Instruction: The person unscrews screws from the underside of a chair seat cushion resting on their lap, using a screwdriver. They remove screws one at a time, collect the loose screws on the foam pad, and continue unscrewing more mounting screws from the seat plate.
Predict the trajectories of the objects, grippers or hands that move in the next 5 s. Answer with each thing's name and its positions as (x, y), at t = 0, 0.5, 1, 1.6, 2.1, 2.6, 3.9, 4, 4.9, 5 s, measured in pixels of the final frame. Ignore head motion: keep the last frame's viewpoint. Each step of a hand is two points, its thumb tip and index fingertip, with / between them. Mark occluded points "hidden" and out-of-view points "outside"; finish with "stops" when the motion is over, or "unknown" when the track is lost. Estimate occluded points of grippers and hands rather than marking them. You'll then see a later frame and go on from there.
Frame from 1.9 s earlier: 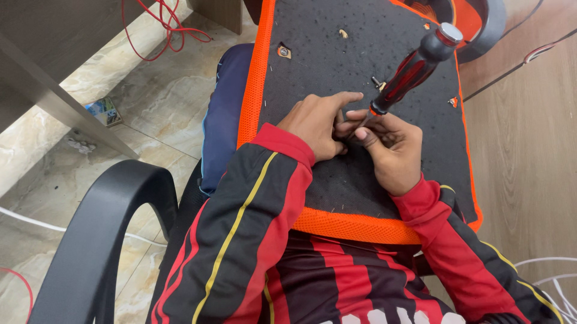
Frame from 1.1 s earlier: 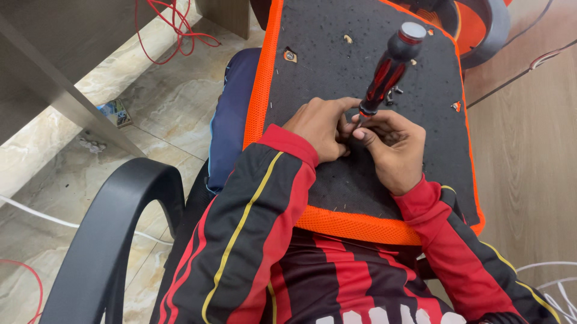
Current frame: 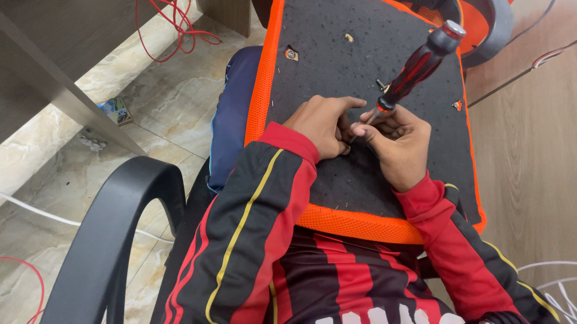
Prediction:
red and black screwdriver: (413, 74) (405, 77) (414, 78) (404, 71) (415, 84) (422, 79) (510, 115) (508, 114) (500, 117) (507, 118)
orange seat cushion with black underside: (366, 114) (366, 114) (366, 114) (366, 114) (366, 114) (366, 114) (370, 117) (370, 115) (354, 115) (351, 116)
small black screw: hidden hidden hidden (346, 146) hidden hidden (395, 163) (392, 163) (376, 130) (405, 131)
left hand: (343, 151)/(363, 104) (343, 151)/(363, 107) (344, 150)/(363, 112) (336, 120)/(352, 107) (331, 115)/(345, 108) (327, 114)/(344, 109) (392, 168)/(398, 153) (390, 163)/(392, 151) (367, 130)/(368, 124) (397, 131)/(394, 127)
right hand: (363, 126)/(365, 116) (361, 131)/(362, 114) (361, 127)/(361, 112) (364, 126)/(365, 113) (361, 127)/(368, 115) (364, 126)/(374, 118) (454, 143)/(459, 137) (452, 147)/(455, 142) (431, 151)/(438, 145) (437, 148)/(445, 142)

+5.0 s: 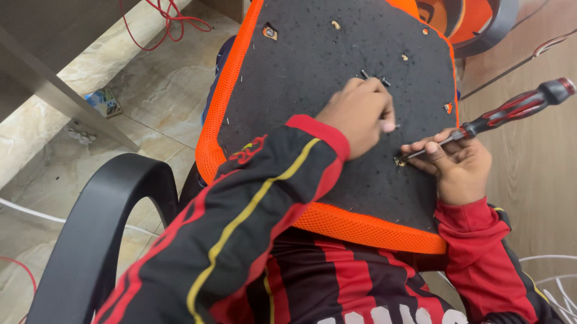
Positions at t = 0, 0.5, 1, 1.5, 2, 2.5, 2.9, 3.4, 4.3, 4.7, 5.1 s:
red and black screwdriver: (503, 113) (517, 107) (538, 97) (532, 97) (533, 96) (530, 103) (554, 123) (538, 115) (531, 111) (528, 106) (523, 107)
small black screw: (397, 126) (406, 131) (415, 136) (424, 140) (422, 145) (420, 149) (419, 153) stops
left hand: (389, 126)/(386, 122) (421, 150)/(426, 143) (415, 158)/(432, 153) (421, 144)/(446, 104) (417, 150)/(430, 147) (407, 160)/(425, 157) (409, 162)/(430, 135) (405, 163)/(442, 114) (405, 156)/(444, 118) (404, 164)/(444, 114) (405, 162)/(444, 111)
right hand: (431, 144)/(438, 138) (449, 129)/(455, 123) (470, 119)/(478, 115) (472, 122)/(476, 119) (470, 122)/(475, 119) (467, 131)/(471, 125) (478, 133)/(487, 130) (462, 136)/(468, 131) (453, 134)/(464, 130) (449, 134)/(460, 129) (447, 135)/(458, 130)

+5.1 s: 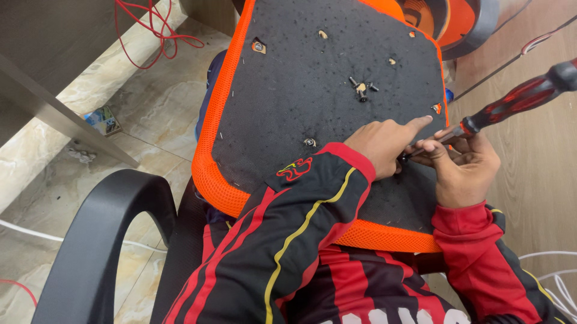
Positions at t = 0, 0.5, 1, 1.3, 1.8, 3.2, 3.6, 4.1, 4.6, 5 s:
red and black screwdriver: (503, 108) (506, 109) (499, 106) (494, 101) (500, 106) (486, 110) (491, 107) (493, 113) (493, 110) (501, 118)
left hand: (395, 166)/(429, 115) (393, 161)/(426, 112) (393, 158)/(426, 112) (393, 158)/(424, 111) (393, 159)/(426, 114) (389, 159)/(420, 124) (390, 158)/(418, 128) (390, 159)/(419, 114) stops
right hand: (432, 139)/(443, 133) (435, 142)/(441, 129) (427, 142)/(437, 132) (431, 142)/(436, 128) (432, 146)/(437, 130) (423, 146)/(430, 131) (426, 145)/(427, 133) (422, 147)/(425, 137) (428, 142)/(430, 133) (428, 147)/(431, 133)

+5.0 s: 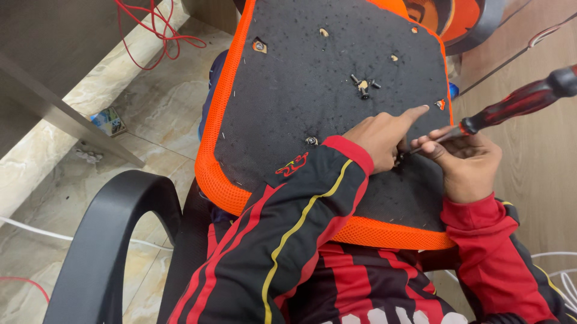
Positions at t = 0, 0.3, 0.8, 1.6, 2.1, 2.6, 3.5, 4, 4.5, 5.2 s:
red and black screwdriver: (505, 110) (501, 106) (504, 113) (502, 112) (479, 93) (485, 102) (491, 110) (486, 102) stops
left hand: (390, 153)/(422, 106) (382, 131)/(408, 93) (398, 162)/(422, 126) (394, 156)/(423, 114) (400, 152)/(422, 115) (394, 153)/(422, 116) (399, 164)/(419, 96) (394, 160)/(419, 84) (393, 161)/(420, 91) (393, 156)/(420, 98)
right hand: (430, 141)/(433, 127) (425, 142)/(425, 130) (423, 144)/(430, 128) (423, 143)/(426, 128) (418, 142)/(422, 130) (421, 143)/(430, 129) (423, 142)/(427, 125) stops

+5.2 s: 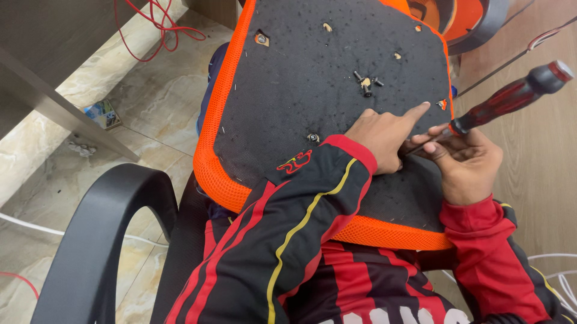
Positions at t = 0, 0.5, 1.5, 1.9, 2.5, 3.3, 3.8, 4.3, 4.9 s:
red and black screwdriver: (491, 109) (487, 110) (483, 107) (488, 107) (487, 113) (486, 113) (484, 112) (475, 103) (479, 109)
left hand: (395, 158)/(424, 100) (395, 154)/(423, 118) (398, 161)/(417, 135) (396, 161)/(417, 136) (397, 154)/(416, 128) (396, 155)/(424, 106) (397, 154)/(423, 108) (398, 152)/(424, 106) (399, 159)/(427, 93)
right hand: (428, 141)/(436, 127) (423, 143)/(430, 129) (422, 144)/(427, 131) (426, 140)/(434, 131) (422, 146)/(422, 128) (427, 144)/(430, 129) (427, 142)/(429, 131) (425, 143)/(429, 130) (427, 147)/(431, 126)

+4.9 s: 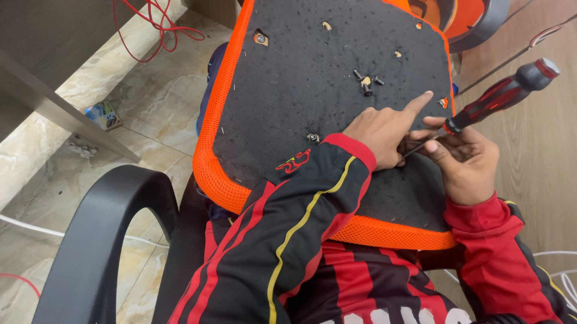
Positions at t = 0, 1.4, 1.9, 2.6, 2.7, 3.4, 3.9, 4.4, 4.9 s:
red and black screwdriver: (481, 106) (477, 107) (479, 109) (493, 113) (492, 114) (493, 128) (494, 118) (479, 113) (480, 112)
left hand: (400, 157)/(428, 90) (403, 160)/(425, 111) (398, 157)/(413, 137) (410, 161)/(409, 152) (410, 160)/(408, 152) (398, 160)/(409, 152) (403, 156)/(410, 143) (400, 163)/(425, 129) (402, 164)/(424, 117)
right hand: (428, 145)/(432, 124) (421, 143)/(430, 132) (448, 127)/(457, 108) (455, 128)/(467, 107) (461, 133)/(464, 108) (444, 139)/(443, 125) (432, 147)/(436, 129) (423, 147)/(432, 134) (420, 147)/(425, 136)

